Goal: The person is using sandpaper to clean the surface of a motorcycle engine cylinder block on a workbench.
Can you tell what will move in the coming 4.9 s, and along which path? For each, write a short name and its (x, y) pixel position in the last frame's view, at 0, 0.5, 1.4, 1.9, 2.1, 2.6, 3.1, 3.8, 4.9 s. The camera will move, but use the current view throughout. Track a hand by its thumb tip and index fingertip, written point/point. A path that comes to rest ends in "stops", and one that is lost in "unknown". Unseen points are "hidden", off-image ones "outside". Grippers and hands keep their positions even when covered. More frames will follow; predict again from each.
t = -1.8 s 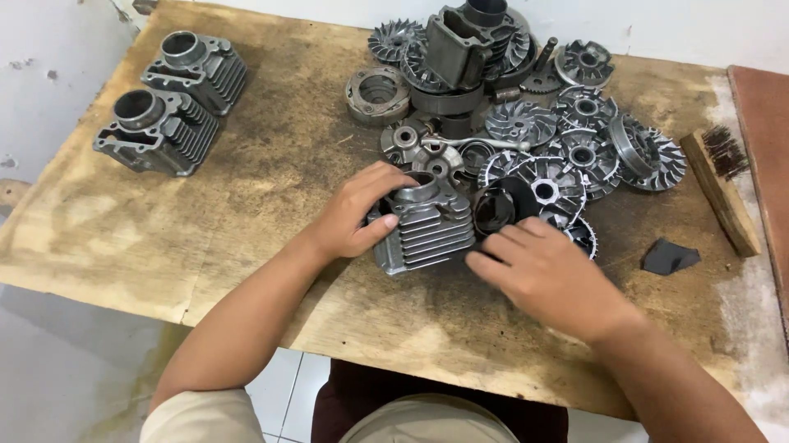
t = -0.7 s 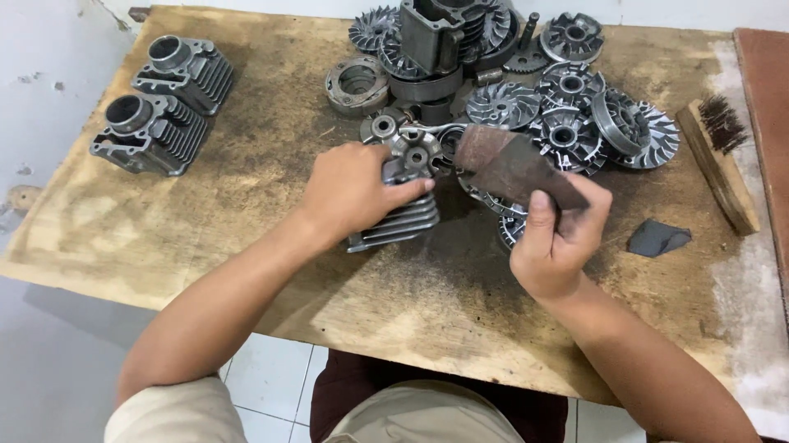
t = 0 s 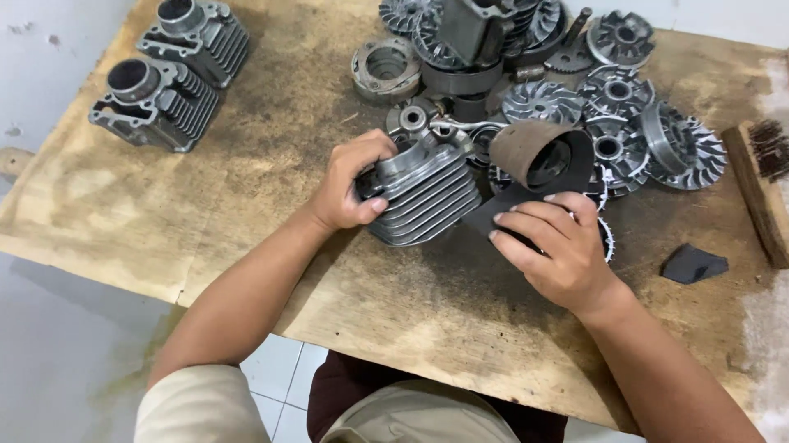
finned metal engine cylinder block: (419, 190) (413, 207) (416, 211) (417, 212) (416, 212) (420, 213) (416, 212) (418, 212) (410, 210)
curled roll of sandpaper: (535, 166) (502, 179) (492, 202) (492, 213) (493, 213) (500, 212) (491, 222) (494, 214) (502, 187)
left hand: (388, 212)/(393, 170) (385, 234)/(396, 185) (398, 239)/(401, 192) (404, 242)/(404, 195) (398, 235)/(404, 194) (405, 238)/(406, 193) (400, 237)/(399, 193) (400, 239)/(399, 194) (389, 230)/(393, 193)
right hand: (514, 240)/(484, 238) (485, 256)/(470, 253) (451, 292)/(439, 273) (439, 302)/(429, 287) (439, 283)/(426, 284) (453, 279)/(440, 279) (431, 298)/(418, 299) (438, 275)/(427, 280) (502, 244)/(489, 244)

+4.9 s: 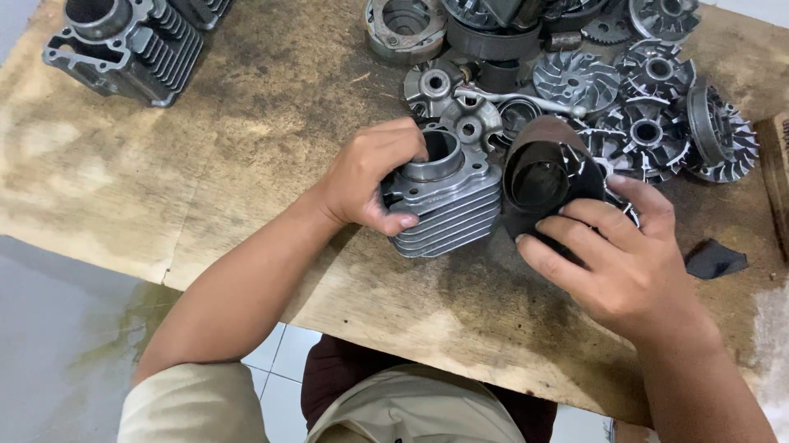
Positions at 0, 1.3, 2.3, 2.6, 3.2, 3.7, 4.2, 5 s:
finned metal engine cylinder block: (443, 196) (449, 197) (450, 199) (452, 201) (455, 202) (459, 202) (460, 204) (451, 196)
curled roll of sandpaper: (551, 176) (565, 180) (536, 198) (540, 201) (543, 197) (537, 219) (542, 215) (617, 150)
left hand: (420, 220)/(419, 172) (429, 225)/(431, 174) (431, 229)/(432, 175) (434, 232)/(436, 176) (439, 231)/(438, 179) (445, 237)/(437, 182) (452, 239)/(447, 182) (428, 223)/(429, 171)
right hand: (543, 240)/(530, 240) (516, 256)/(498, 225) (472, 278)/(453, 260) (472, 269)/(456, 261) (482, 278)/(462, 258) (457, 295)/(440, 282) (455, 295)/(446, 279) (570, 221)/(558, 218)

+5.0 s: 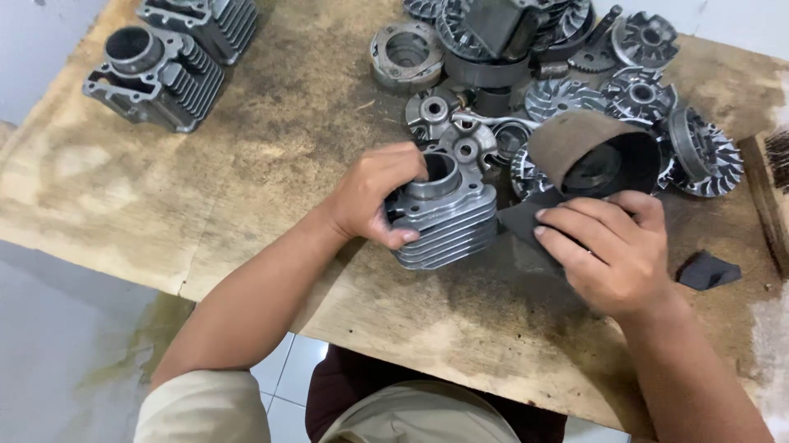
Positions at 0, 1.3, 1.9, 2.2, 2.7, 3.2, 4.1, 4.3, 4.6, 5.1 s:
curled roll of sandpaper: (589, 166) (521, 211) (527, 211) (524, 213) (527, 221) (529, 207) (527, 215) (530, 209) (526, 218) (524, 198)
left hand: (421, 235)/(423, 188) (424, 239)/(425, 189) (428, 244)/(432, 192) (429, 254)/(424, 195) (434, 256)/(431, 197) (434, 255)/(427, 197) (431, 255)/(429, 197) (432, 258)/(430, 198) (434, 260)/(430, 199) (448, 247)/(428, 188)
right hand: (552, 231)/(541, 229) (462, 289)/(447, 268) (457, 285)/(446, 273) (465, 295)/(451, 278) (448, 311)/(436, 288) (464, 295)/(455, 274) (455, 309)/(443, 286) (473, 291)/(463, 276) (462, 301)/(451, 279) (464, 266)/(463, 255)

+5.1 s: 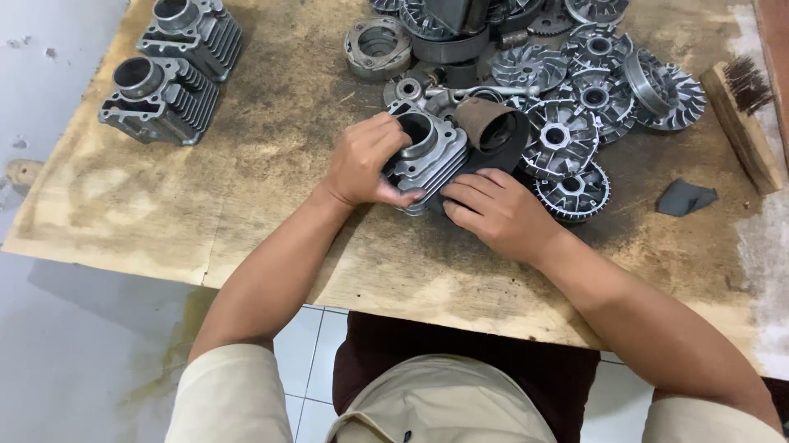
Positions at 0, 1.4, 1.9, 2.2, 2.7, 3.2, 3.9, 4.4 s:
curled roll of sandpaper: (489, 138) (488, 154) stops
left hand: (430, 196)/(406, 148) (413, 161)/(408, 128) stops
right hand: (446, 209)/(445, 202) (447, 243)/(450, 195) (449, 245)/(454, 192) (451, 237)/(453, 195) (462, 233)/(468, 218) (461, 211)/(453, 184) (464, 217)/(465, 215) (466, 210)/(472, 214)

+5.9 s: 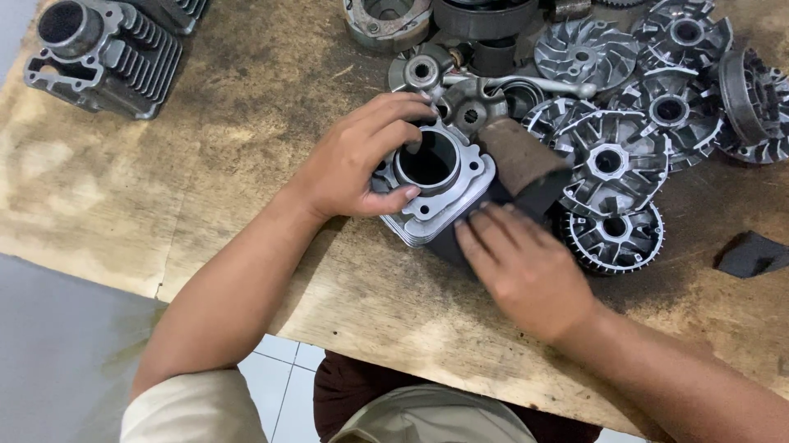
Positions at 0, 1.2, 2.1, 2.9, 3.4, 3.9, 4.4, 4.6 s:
curled roll of sandpaper: (518, 175) (541, 158) (529, 160) (524, 162) stops
left hand: (422, 191)/(417, 145) (418, 189)/(415, 146) (423, 191)/(416, 144) (432, 190)/(420, 164) (432, 189)/(422, 167) stops
right hand: (475, 243)/(464, 222) (504, 244)/(487, 210) (480, 231)/(464, 212) (472, 253)/(447, 228) (466, 252)/(446, 231) (472, 245)/(459, 230) (481, 244)/(461, 226) (466, 252)/(444, 235)

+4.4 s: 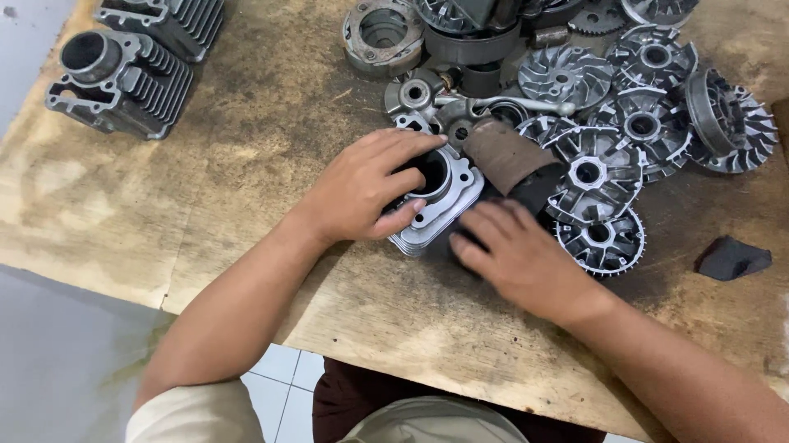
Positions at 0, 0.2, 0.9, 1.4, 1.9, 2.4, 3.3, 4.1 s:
curled roll of sandpaper: (509, 174) (506, 177) (511, 172) (546, 153) (570, 166) (551, 163) (513, 181) (519, 178)
left hand: (425, 202)/(415, 185) (425, 202)/(415, 185) (425, 202)/(413, 186) (423, 200)/(410, 190) (409, 198)/(402, 196) (410, 198)/(403, 195) (419, 203)/(408, 199) (420, 204)/(409, 200)
right hand: (473, 253)/(454, 236) (459, 261)/(437, 245) (477, 248)/(441, 231) (500, 228)/(481, 211) (518, 255)/(491, 240) (501, 243)/(478, 231) (457, 285)/(432, 270) (469, 267)/(448, 262)

